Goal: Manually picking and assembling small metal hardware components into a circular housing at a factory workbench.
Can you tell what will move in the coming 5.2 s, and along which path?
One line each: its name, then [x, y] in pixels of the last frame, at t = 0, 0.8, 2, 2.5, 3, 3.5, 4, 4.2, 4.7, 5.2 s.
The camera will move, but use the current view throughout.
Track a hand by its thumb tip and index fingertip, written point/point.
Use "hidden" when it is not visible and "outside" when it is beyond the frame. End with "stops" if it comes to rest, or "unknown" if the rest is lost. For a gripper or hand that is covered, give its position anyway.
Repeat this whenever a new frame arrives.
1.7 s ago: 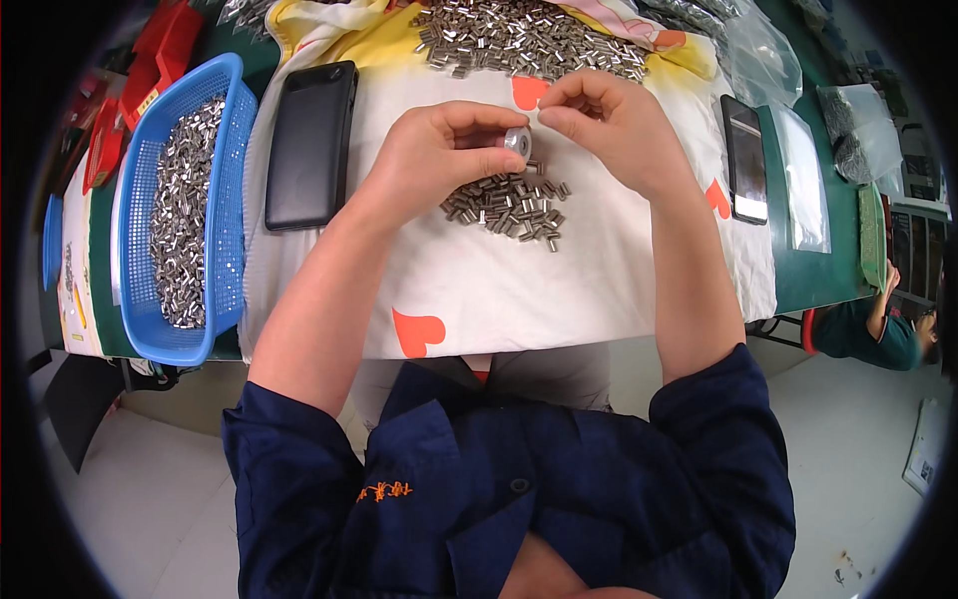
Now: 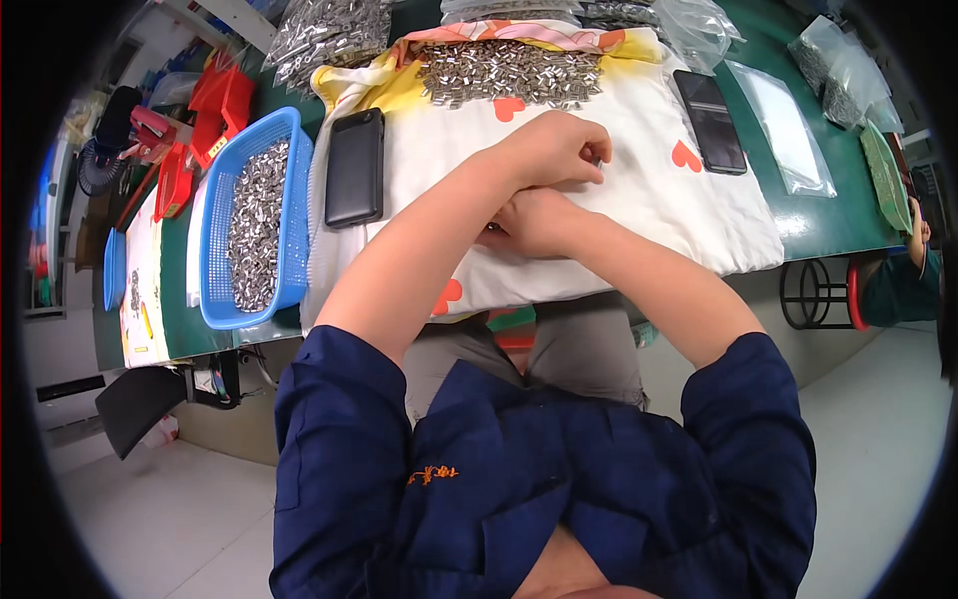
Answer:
bunch of small metal cylinders: [495, 228] [474, 214] [481, 215] [481, 215] [481, 215] [480, 219] [503, 224] [511, 229] [553, 312] [543, 318]
left hand: [594, 176]/[600, 156] [439, 229]/[434, 212] [467, 247]/[462, 234] [461, 249]/[458, 244] [443, 265]/[444, 252] [543, 304]/[560, 307] [551, 268]/[584, 272] [559, 265]/[592, 264] [564, 265]/[594, 267] [552, 285]/[578, 287]
right hand: [480, 239]/[465, 208] [499, 231]/[496, 213] [469, 171]/[499, 171] [273, 156]/[300, 158] [280, 123]/[302, 126] [542, 212]/[539, 191] [538, 234]/[540, 218] [543, 241]/[545, 229] [557, 326]/[553, 313] [455, 212]/[447, 195]

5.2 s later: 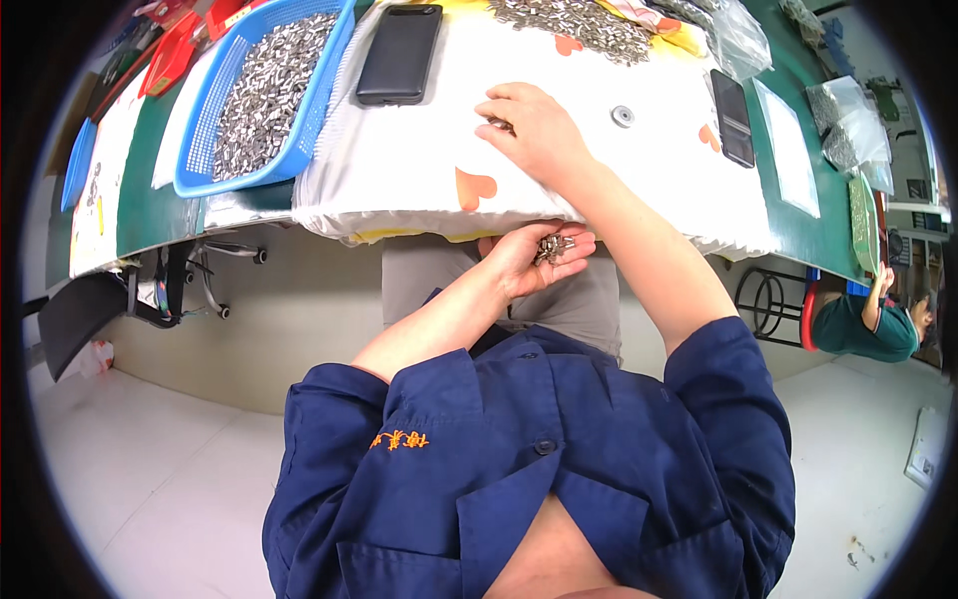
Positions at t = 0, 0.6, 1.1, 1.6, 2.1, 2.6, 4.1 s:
round metal ring gauge: [623, 115] [623, 115] [623, 115] [623, 115] [623, 115] [623, 115] [567, 83]
bunch of small metal cylinders: [552, 247] [548, 237] [539, 234] [525, 242] [389, 191] hidden hidden
left hand: [557, 222]/[580, 229] [549, 203]/[577, 209] [553, 202]/[577, 212] [527, 215]/[546, 217] [372, 152]/[386, 146] [238, 43]/[242, 46] [563, 62]/[570, 61]
right hand: [490, 123]/[485, 105] [543, 186]/[541, 174] [545, 261]/[538, 251] [521, 188]/[515, 179] [590, 254]/[580, 240] [655, 248]/[652, 235] [596, 48]/[593, 42]

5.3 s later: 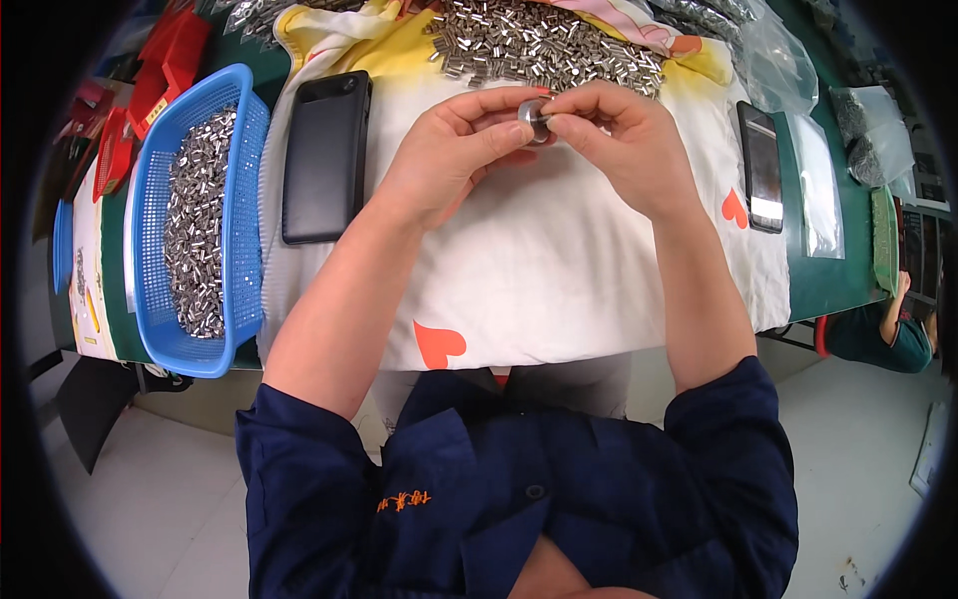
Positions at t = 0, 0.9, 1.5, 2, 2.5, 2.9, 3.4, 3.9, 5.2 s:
round metal ring gauge: [534, 120] [535, 118] [536, 118] [536, 126] [537, 133] [553, 163] [535, 131] stops
small metal cylinder: [545, 117] [545, 128] [546, 128] [546, 128] [549, 135] [542, 174] [534, 226] stops
small metal cylinder: hidden hidden hidden hidden hidden hidden [544, 131] [540, 135] [518, 218]
right hand: [560, 120]/[550, 110] [555, 131]/[550, 123] [589, 119]/[586, 108] [562, 132]/[554, 121] [562, 133]/[557, 121] [590, 111]/[600, 116] [559, 136]/[552, 127] [560, 137]/[553, 129] [566, 122]/[557, 117]

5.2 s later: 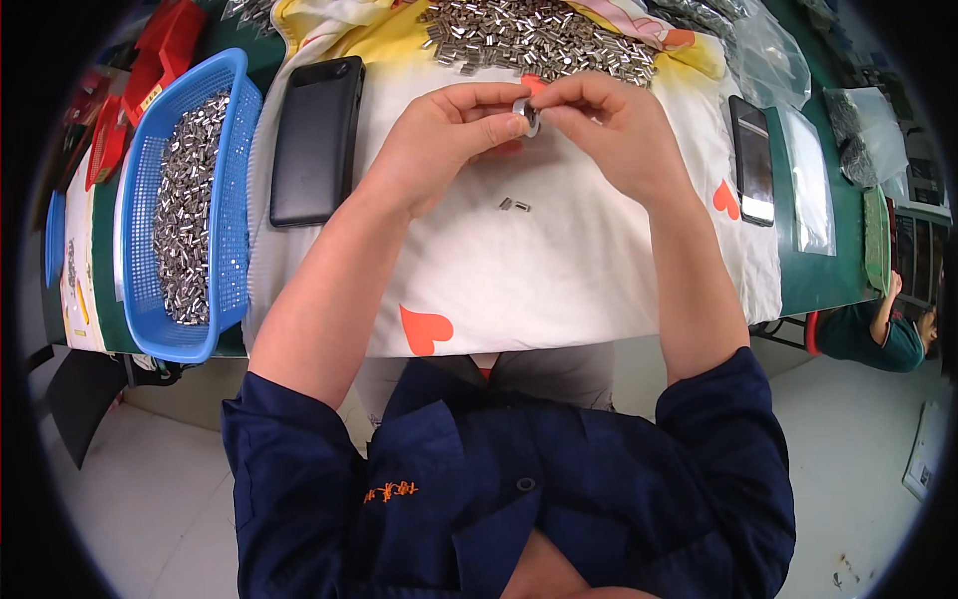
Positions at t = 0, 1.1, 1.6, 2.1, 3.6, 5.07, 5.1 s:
left hand: [516, 119]/[524, 95] [530, 149]/[535, 125] [514, 112]/[518, 96] [514, 117]/[520, 89] [518, 118]/[521, 97] stops
right hand: [556, 109]/[547, 104] [560, 100]/[552, 88] [546, 115]/[541, 105] [546, 119]/[540, 110] [548, 119]/[542, 108] [548, 89]/[548, 84] [548, 90]/[548, 85]

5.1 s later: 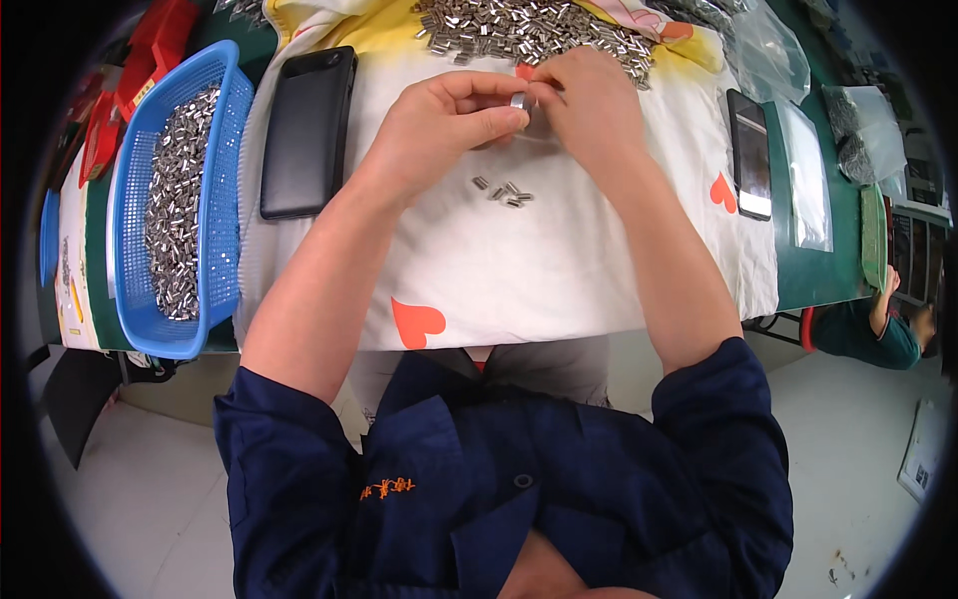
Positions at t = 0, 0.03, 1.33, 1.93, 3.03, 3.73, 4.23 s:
round metal ring gauge: [521, 106] [519, 105] [555, 165] [556, 217] [476, 113] [477, 112] [506, 149]
left hand: [518, 116]/[521, 92] [517, 114]/[519, 91] [551, 180]/[555, 154] [540, 241]/[560, 210] [466, 117]/[477, 86] [476, 121]/[477, 95] [502, 158]/[504, 131]
right hand: [543, 79]/[544, 75] [543, 81]/[543, 76] [573, 48]/[584, 20] [533, 57]/[521, 40] [523, 98]/[505, 81] [504, 120]/[501, 116] [520, 121]/[514, 116]

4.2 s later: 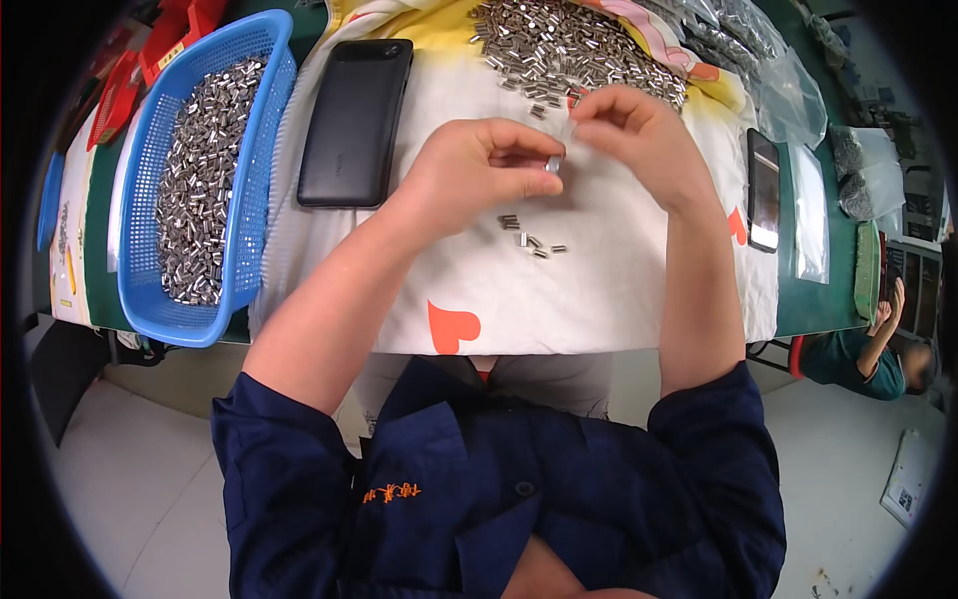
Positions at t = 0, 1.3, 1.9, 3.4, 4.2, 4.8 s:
round metal ring gauge: [552, 166] [539, 134] [547, 147] [534, 133] [537, 137] [551, 152]
left hand: [550, 175]/[551, 148] [532, 140]/[539, 114] [545, 163]/[546, 138] [532, 144]/[534, 120] [537, 148]/[537, 123] [552, 173]/[557, 149]
right hand: [567, 141]/[560, 135] [558, 138]/[556, 127] [568, 135]/[563, 125] [561, 141]/[555, 131] [562, 143]/[561, 134] [567, 114]/[570, 116]

